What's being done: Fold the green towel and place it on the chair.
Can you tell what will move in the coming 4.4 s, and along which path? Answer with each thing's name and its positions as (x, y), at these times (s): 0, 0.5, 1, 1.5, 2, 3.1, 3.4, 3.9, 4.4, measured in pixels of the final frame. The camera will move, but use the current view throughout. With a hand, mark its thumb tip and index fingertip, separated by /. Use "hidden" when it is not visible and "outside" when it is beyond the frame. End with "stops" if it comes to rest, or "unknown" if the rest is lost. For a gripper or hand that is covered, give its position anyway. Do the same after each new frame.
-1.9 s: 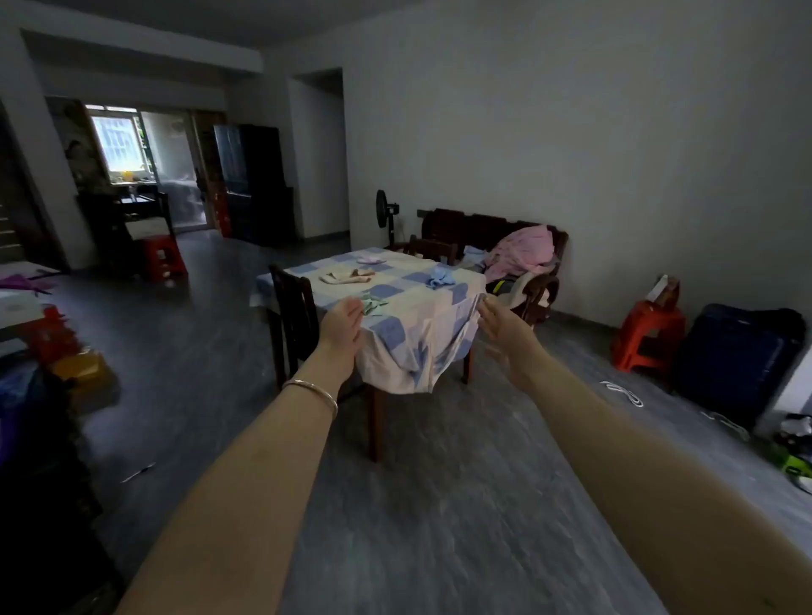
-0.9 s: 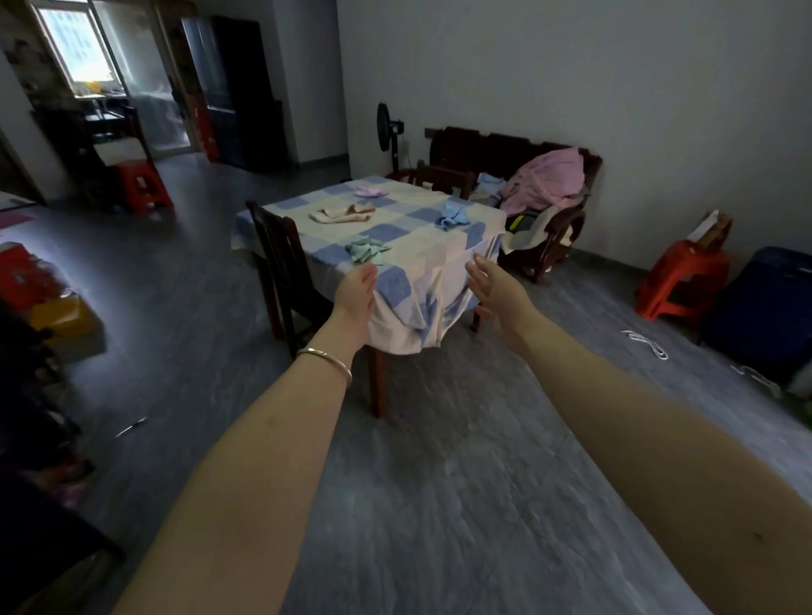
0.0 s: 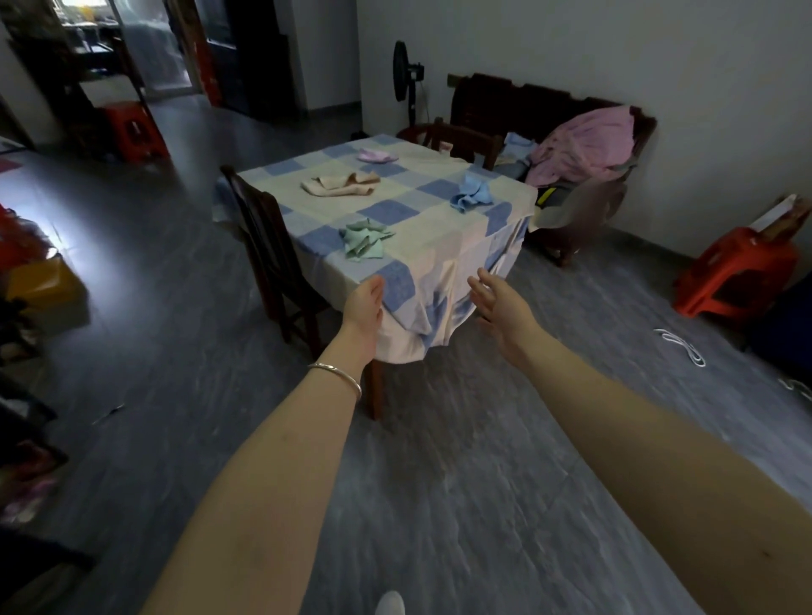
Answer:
left hand: (382, 279)/(382, 277) (371, 244)/(381, 246) (374, 222)/(375, 229) (367, 202)/(370, 209) (342, 190)/(347, 198) (339, 172)/(345, 179) (352, 169)/(357, 177) (360, 164)/(368, 175) (357, 169)/(366, 180)
right hand: (481, 274)/(471, 271) (448, 242)/(443, 243) (443, 222)/(439, 224) (426, 196)/(422, 202) (400, 189)/(401, 195) (392, 188)/(399, 192) (391, 180)/(399, 187) (386, 177)/(395, 186) (356, 180)/(369, 192)

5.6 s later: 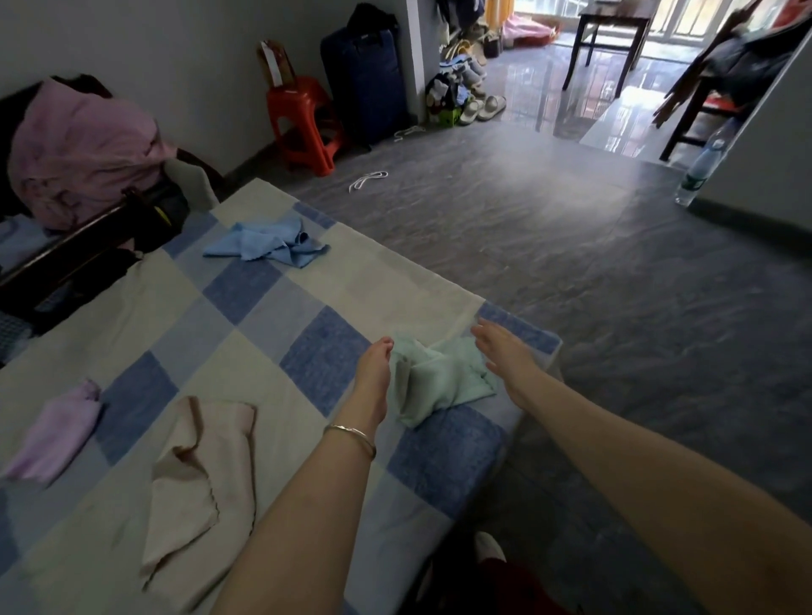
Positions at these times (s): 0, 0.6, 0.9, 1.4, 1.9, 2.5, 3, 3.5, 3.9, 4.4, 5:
light green towel: (438, 375) (438, 375) (426, 377) (430, 376) (419, 361) (420, 344) (419, 346) (413, 340) (421, 346) (408, 364) (413, 351)
left hand: (393, 345)/(402, 344) (389, 363)/(395, 359) (395, 382)/(391, 367) (406, 392)/(404, 390) (387, 364)/(389, 358) (379, 339)/(377, 320) (360, 303)/(382, 306) (334, 296)/(364, 303) (364, 334)/(375, 336) (354, 314)/(361, 310) (362, 335)/(368, 336)
right hand: (476, 328)/(474, 320) (442, 360)/(456, 340) (433, 381)/(439, 346) (438, 388)/(436, 381) (418, 368)/(440, 347) (424, 347)/(432, 330) (416, 325)/(415, 331) (412, 322)/(408, 312) (417, 300)/(416, 295) (416, 334)/(413, 334) (420, 325)/(433, 311)

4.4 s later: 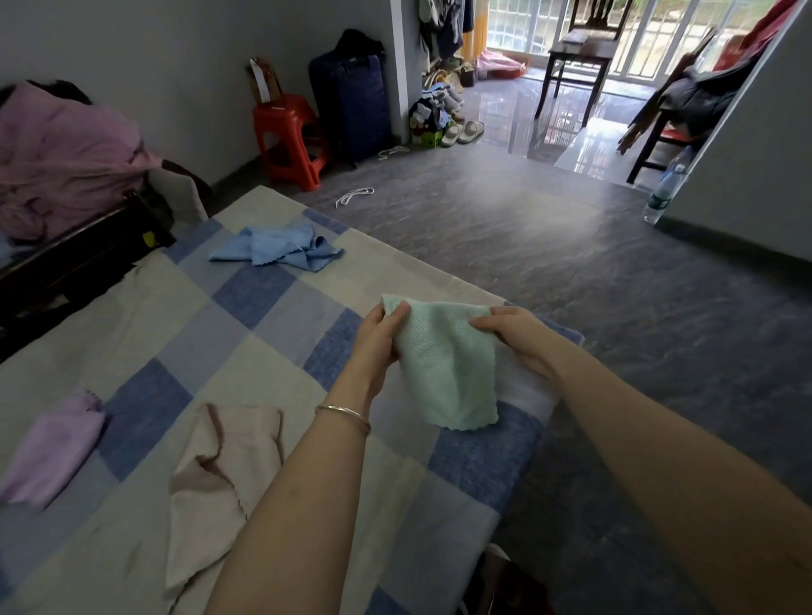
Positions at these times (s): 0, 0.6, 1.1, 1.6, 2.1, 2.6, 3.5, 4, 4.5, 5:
light green towel: (448, 359) (451, 347) (450, 322) (462, 397) (463, 406) (464, 415) (463, 412) (462, 412) (461, 410) (471, 387)
left hand: (408, 305)/(413, 302) (412, 327)/(419, 328) (409, 322)/(417, 317) (430, 380)/(427, 389) (428, 391)/(423, 409) (429, 422)/(430, 433) (414, 387)/(411, 395) (424, 400)/(415, 411) (431, 404)/(427, 411) (436, 377)/(429, 382)
right hand: (467, 324)/(462, 325) (472, 315)/(477, 305) (488, 315)/(478, 295) (485, 384)/(484, 381) (479, 392)/(498, 386) (486, 419)/(498, 394) (499, 385)/(499, 373) (490, 396)/(509, 398) (479, 412)/(490, 413) (496, 384)/(502, 376)

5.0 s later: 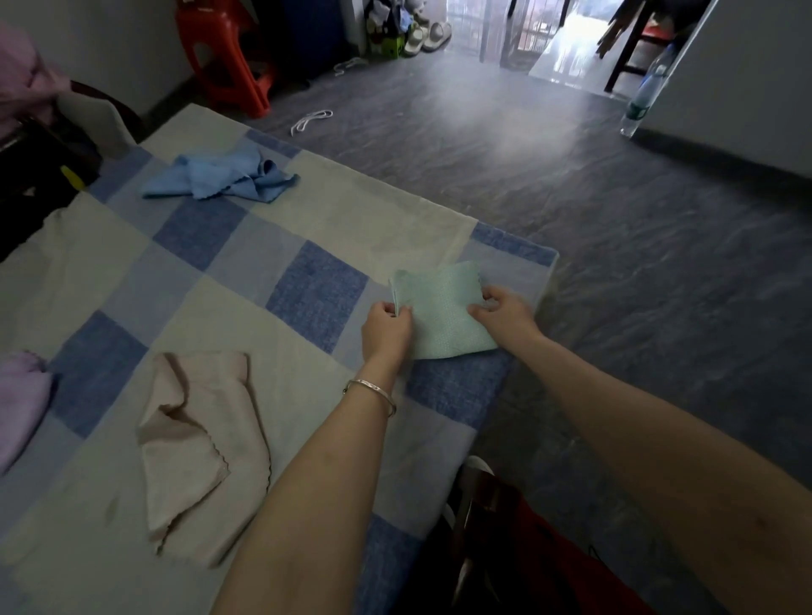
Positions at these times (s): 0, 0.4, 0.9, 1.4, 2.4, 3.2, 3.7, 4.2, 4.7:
light green towel: (443, 311) (492, 286) (600, 230) (645, 187) (641, 82) (651, 5) outside outside outside
left hand: (405, 304)/(399, 310) (455, 274)/(447, 279) (561, 221)/(548, 222) (606, 177)/(601, 178) (604, 77)/(604, 73) (621, 1)/(611, 8) outside outside outside
right hand: (468, 305)/(474, 297) (522, 281)/(522, 280) (633, 230)/(640, 223) (673, 182)/(685, 172) (675, 65)/(671, 69) outside outside outside outside

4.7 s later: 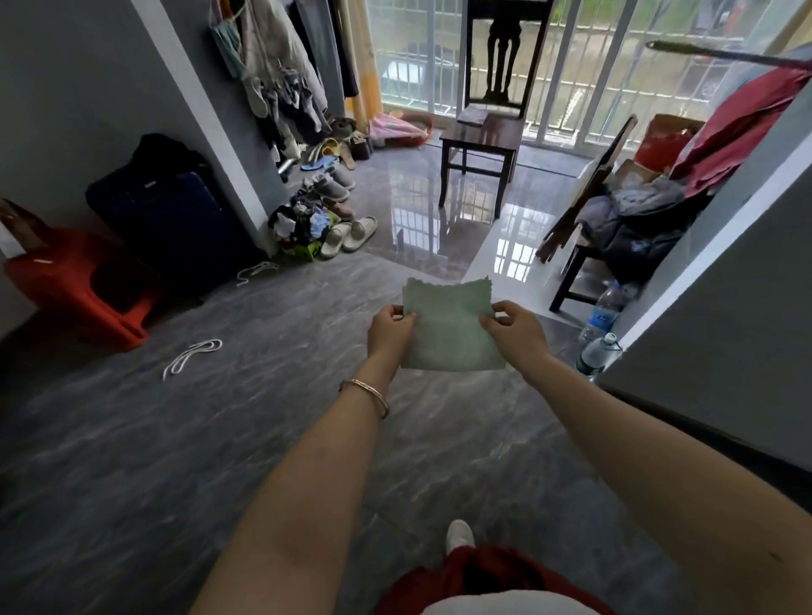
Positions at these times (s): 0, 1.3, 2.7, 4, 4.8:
light green towel: (450, 326) (427, 171) (468, 92) (478, 47) (488, 33)
left hand: (412, 314)/(409, 313) (403, 165)/(405, 169) (447, 89)/(448, 92) (462, 42)/(462, 45) (474, 24)/(474, 32)
right hand: (482, 313)/(482, 310) (446, 159)/(447, 160) (484, 81)/(484, 85) (491, 37)/(493, 42) (499, 25)/(501, 30)

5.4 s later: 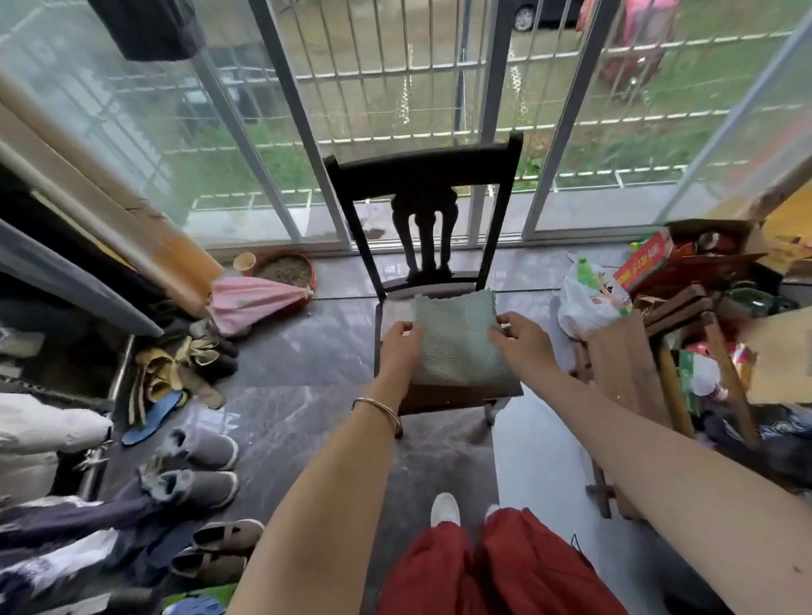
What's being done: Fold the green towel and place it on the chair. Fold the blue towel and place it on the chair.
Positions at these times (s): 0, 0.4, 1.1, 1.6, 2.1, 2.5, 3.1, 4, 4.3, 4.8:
light green towel: (458, 340) (465, 325) (467, 331) (472, 348) (472, 361) (472, 362) (473, 349) (474, 356) stops
left hand: (417, 324)/(422, 330) (426, 317)/(428, 322) (441, 324)/(441, 328) (448, 341)/(450, 346) (448, 356)/(450, 360) (447, 356)/(444, 358) (443, 346)/(445, 339) (458, 311)/(465, 295) (465, 319)/(468, 299) (505, 368)/(507, 340)
right hand: (488, 328)/(488, 325) (490, 315)/(493, 317) (488, 324)/(488, 324) (488, 339)/(488, 341) (490, 352)/(491, 355) (492, 352)/(496, 355) (497, 328)/(494, 333) (511, 296)/(506, 287) (511, 310)/(513, 297) (546, 370)/(552, 352)

